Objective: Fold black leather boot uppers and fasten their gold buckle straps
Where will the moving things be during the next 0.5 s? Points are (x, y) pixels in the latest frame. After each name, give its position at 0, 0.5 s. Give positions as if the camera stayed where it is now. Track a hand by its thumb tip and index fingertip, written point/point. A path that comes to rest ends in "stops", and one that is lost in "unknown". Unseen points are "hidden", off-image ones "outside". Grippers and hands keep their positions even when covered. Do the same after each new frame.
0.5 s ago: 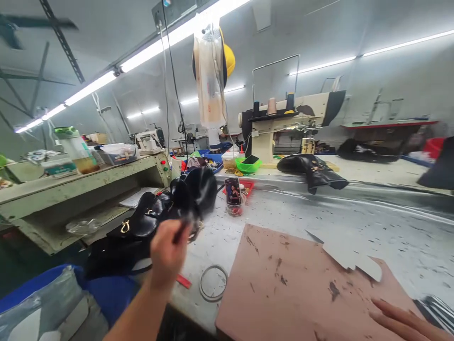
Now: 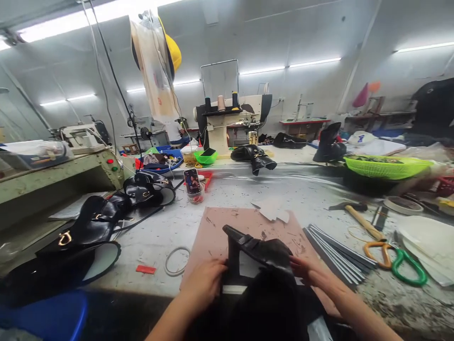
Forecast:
black leather boot upper: (261, 277) (242, 248)
right hand: (309, 269)/(290, 259) (265, 224)/(254, 209)

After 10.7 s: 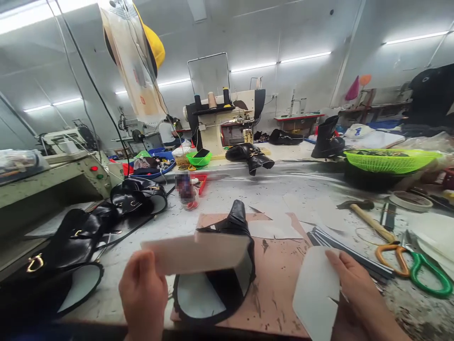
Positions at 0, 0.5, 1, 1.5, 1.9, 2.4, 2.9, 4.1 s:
black leather boot upper: (216, 270) (216, 270) (215, 263) (217, 262) (220, 262) (225, 265) (225, 266) (223, 258)
white stiffener sheet: (316, 292) (310, 305) (327, 336) outside (318, 320) (323, 289) (298, 305) (240, 322)
white stiffener sheet: (195, 253) (209, 206) (212, 208) stops
left hand: (150, 249)/(153, 261) (196, 203)/(193, 204) (258, 292)/(266, 280) (263, 330)/(261, 284) (256, 301)/(250, 277) (279, 334)/(256, 274) (281, 334)/(257, 274) (276, 332)/(268, 291)
right hand: (320, 249)/(323, 256) (313, 274)/(310, 265) (337, 311)/(331, 280) outside/(326, 322) (323, 313)/(314, 299) (318, 293)/(320, 297) (311, 297)/(291, 271) (255, 296)/(248, 294)

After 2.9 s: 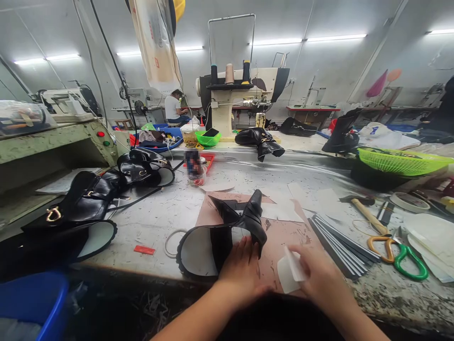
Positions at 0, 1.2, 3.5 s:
black leather boot upper: (226, 237) (225, 230) (260, 225)
white stiffener sheet: (292, 269) (243, 276) (271, 250)
left hand: (274, 289)/(256, 244) (270, 288)/(265, 258) (264, 288)/(257, 257)
right hand: (304, 264)/(288, 244) (258, 257)/(251, 257) (279, 244)/(267, 235)

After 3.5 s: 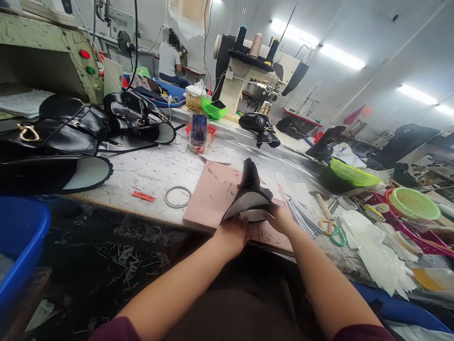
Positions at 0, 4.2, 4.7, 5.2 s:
black leather boot upper: (248, 196) (282, 197) (280, 193) (239, 182)
right hand: (263, 210)/(255, 203) (263, 203)/(263, 200) (264, 210)/(259, 204) (268, 219)/(261, 221)

